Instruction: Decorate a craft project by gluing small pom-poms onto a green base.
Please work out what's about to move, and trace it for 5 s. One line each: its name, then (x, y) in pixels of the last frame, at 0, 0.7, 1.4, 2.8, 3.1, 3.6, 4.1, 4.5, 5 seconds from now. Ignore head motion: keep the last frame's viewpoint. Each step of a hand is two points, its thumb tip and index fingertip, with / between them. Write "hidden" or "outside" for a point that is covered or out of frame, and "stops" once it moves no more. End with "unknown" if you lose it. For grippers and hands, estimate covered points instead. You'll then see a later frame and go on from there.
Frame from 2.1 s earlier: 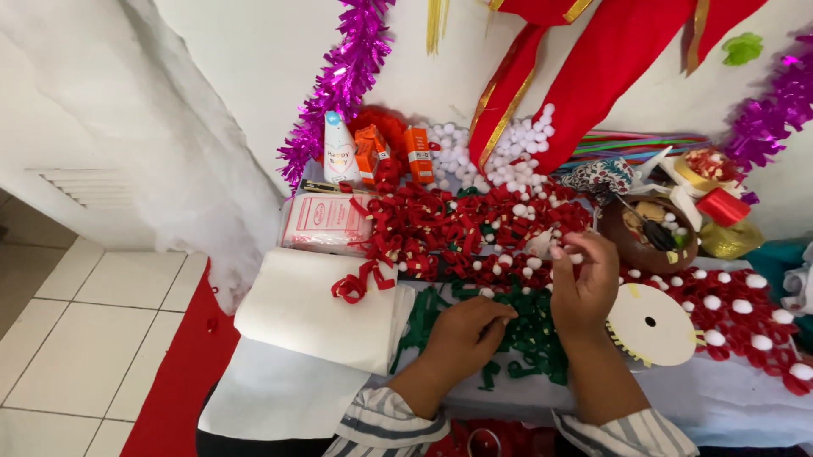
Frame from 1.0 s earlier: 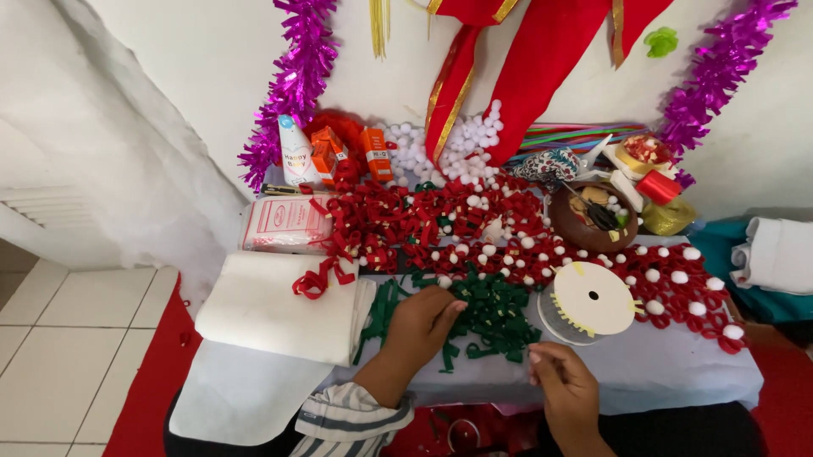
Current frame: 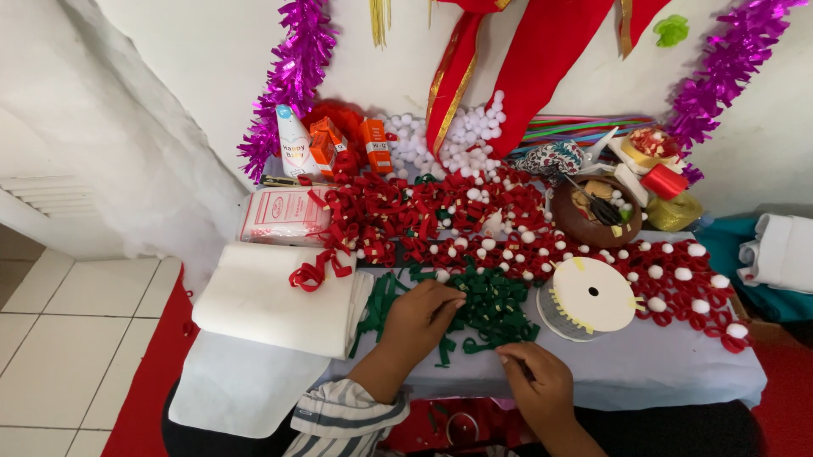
left hand: (460, 303)/(463, 293) (474, 321)/(467, 299) (471, 323)/(465, 302) (458, 347)/(484, 325) (456, 352)/(483, 325) (452, 350)/(490, 332) (455, 351)/(480, 312) (453, 362)/(472, 301) (452, 383)/(481, 338)
right hand: (504, 355)/(498, 350) (502, 347)/(498, 334) (473, 332)/(475, 332) (459, 361)/(458, 358) (451, 366)/(455, 347) (451, 364)/(442, 358) (445, 365)/(448, 358) (455, 369)/(458, 365) (455, 390)/(462, 394)

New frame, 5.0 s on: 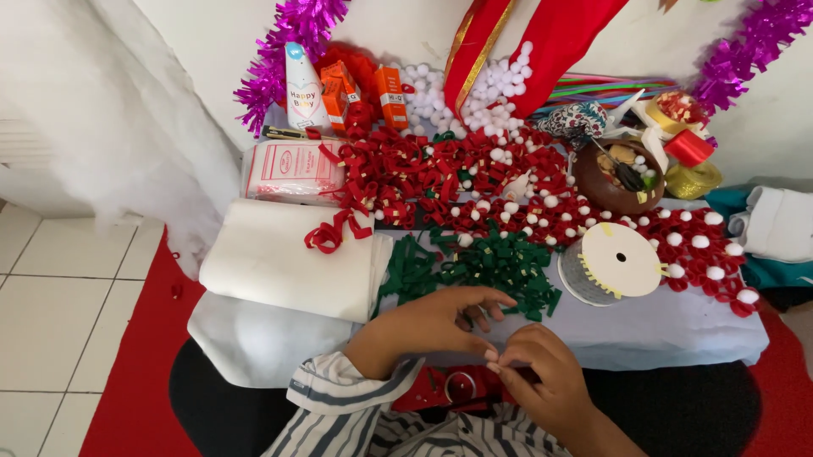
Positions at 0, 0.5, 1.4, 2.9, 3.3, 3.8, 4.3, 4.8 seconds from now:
crumpled white tissue: (516, 188) (516, 188) (516, 188) (516, 188) (516, 188) (555, 142) (562, 146) (565, 145)
left hand: (492, 354)/(517, 309) (477, 340)/(491, 289) (459, 266)/(473, 264) (438, 257)/(452, 257) (441, 262)/(451, 258) (449, 267)/(462, 265) stops
right hand: (492, 360)/(498, 364) (478, 374)/(484, 376) (535, 311)/(519, 318) (656, 186)/(661, 165) (542, 196)/(545, 186) (559, 142)/(570, 132) (566, 151)/(574, 126) (622, 151)/(618, 134)

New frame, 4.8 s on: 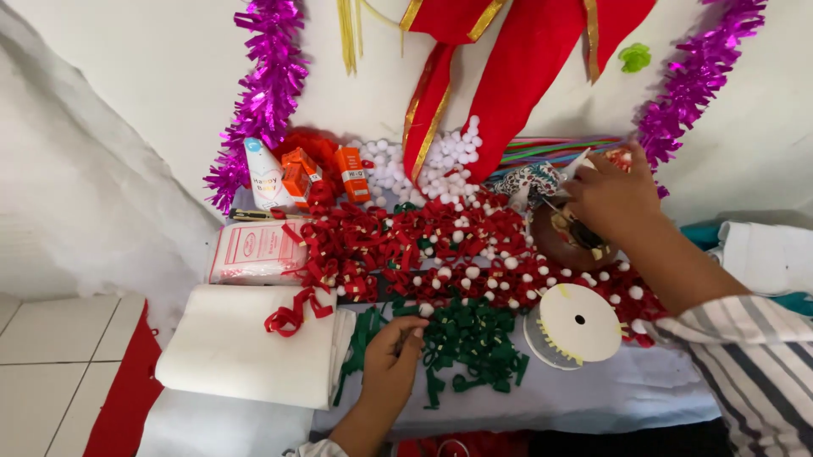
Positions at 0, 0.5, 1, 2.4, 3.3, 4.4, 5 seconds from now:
small black-handled scissors: (581, 231) (574, 227) (595, 223) (675, 308) (582, 238) stops
left hand: (416, 329)/(427, 323) (417, 335)/(430, 328) (429, 346)/(440, 335) (402, 365)/(411, 350) (369, 342)/(372, 315) (357, 348)/(358, 308) (403, 363)/(407, 328)
right hand: (574, 203)/(568, 187) (584, 239)/(579, 217) (588, 230)/(585, 198) (649, 327)/(688, 315) (553, 352)/(540, 337) outside/(451, 455) outside

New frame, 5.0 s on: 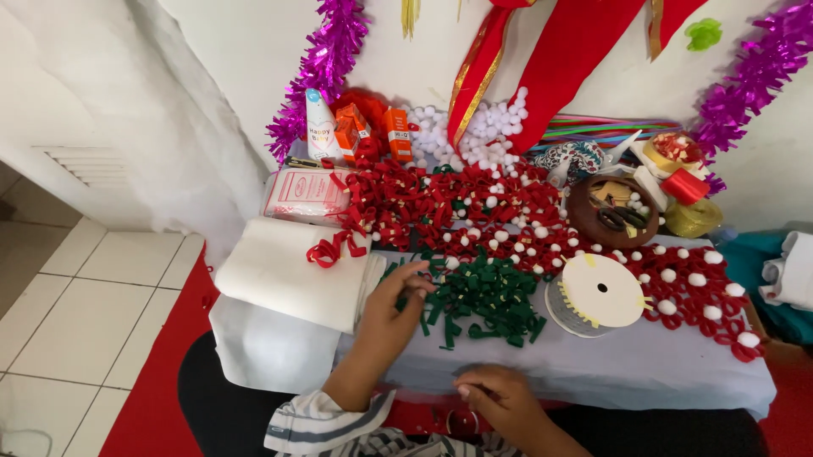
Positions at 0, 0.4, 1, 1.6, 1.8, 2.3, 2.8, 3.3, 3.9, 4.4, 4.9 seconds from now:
small yellow tape piece: hidden hidden hidden hidden hidden hidden (598, 324) (601, 325) (497, 275) stops
left hand: (419, 292)/(427, 263) (434, 298)/(441, 277) (488, 338)/(495, 293) (462, 279)/(472, 276) (462, 282)/(471, 280) (467, 287)/(475, 282) (468, 286)/(476, 281) (468, 289)/(476, 281) (456, 276)/(468, 276) (475, 289)/(483, 283) (466, 284)/(469, 266)
right hand: (459, 385)/(453, 387) (474, 322)/(468, 325) (511, 317)/(495, 308) (505, 311)/(496, 318) (540, 320)/(530, 325) (596, 327)/(589, 331) (602, 323)/(599, 329) (604, 327)/(600, 325) (497, 292)/(501, 277) (490, 295)/(506, 273) (483, 301)/(503, 277)

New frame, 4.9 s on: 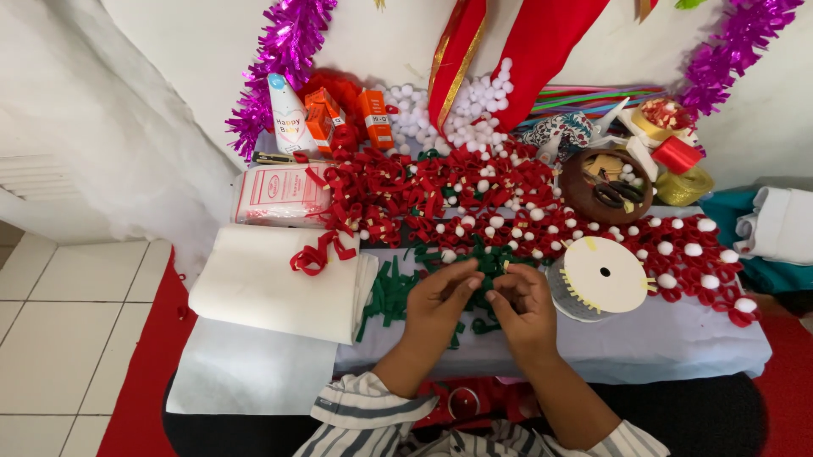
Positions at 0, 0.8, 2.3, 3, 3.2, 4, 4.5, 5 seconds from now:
small yellow tape piece: (506, 265) (500, 265) (506, 269) (489, 294) (489, 297) (487, 297) hidden hidden
left hand: (474, 280)/(476, 261) (481, 287)/(469, 249) (479, 288)/(468, 253) (480, 291)/(464, 248) (482, 297)/(465, 248) (483, 299)/(468, 247) (477, 284)/(461, 247) (476, 285)/(466, 250)
right hand: (490, 293)/(509, 267) (487, 294)/(505, 265) (496, 288)/(510, 268) (497, 287)/(493, 293) (496, 292)/(495, 299) (492, 291)/(493, 295) (496, 280)/(496, 279) (492, 282)/(488, 280)

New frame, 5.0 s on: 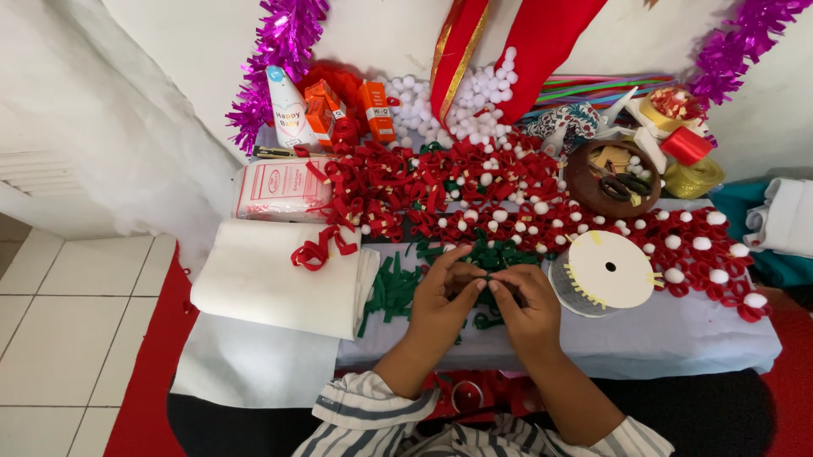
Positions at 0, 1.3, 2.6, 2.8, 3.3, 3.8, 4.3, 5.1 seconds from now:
left hand: (480, 282)/(469, 247) (417, 265)/(434, 247) (483, 320)/(472, 259) (488, 328)/(480, 260) (487, 339)/(484, 255) (485, 339)/(482, 254) (485, 337)/(482, 254) (495, 348)/(501, 272)
right hand: (496, 279)/(492, 277) (475, 328)/(467, 327) (487, 336)/(486, 328) (485, 343)/(487, 335) (482, 349)/(485, 352) (484, 349)/(483, 343) (485, 346)/(485, 343) (496, 360)/(503, 355)

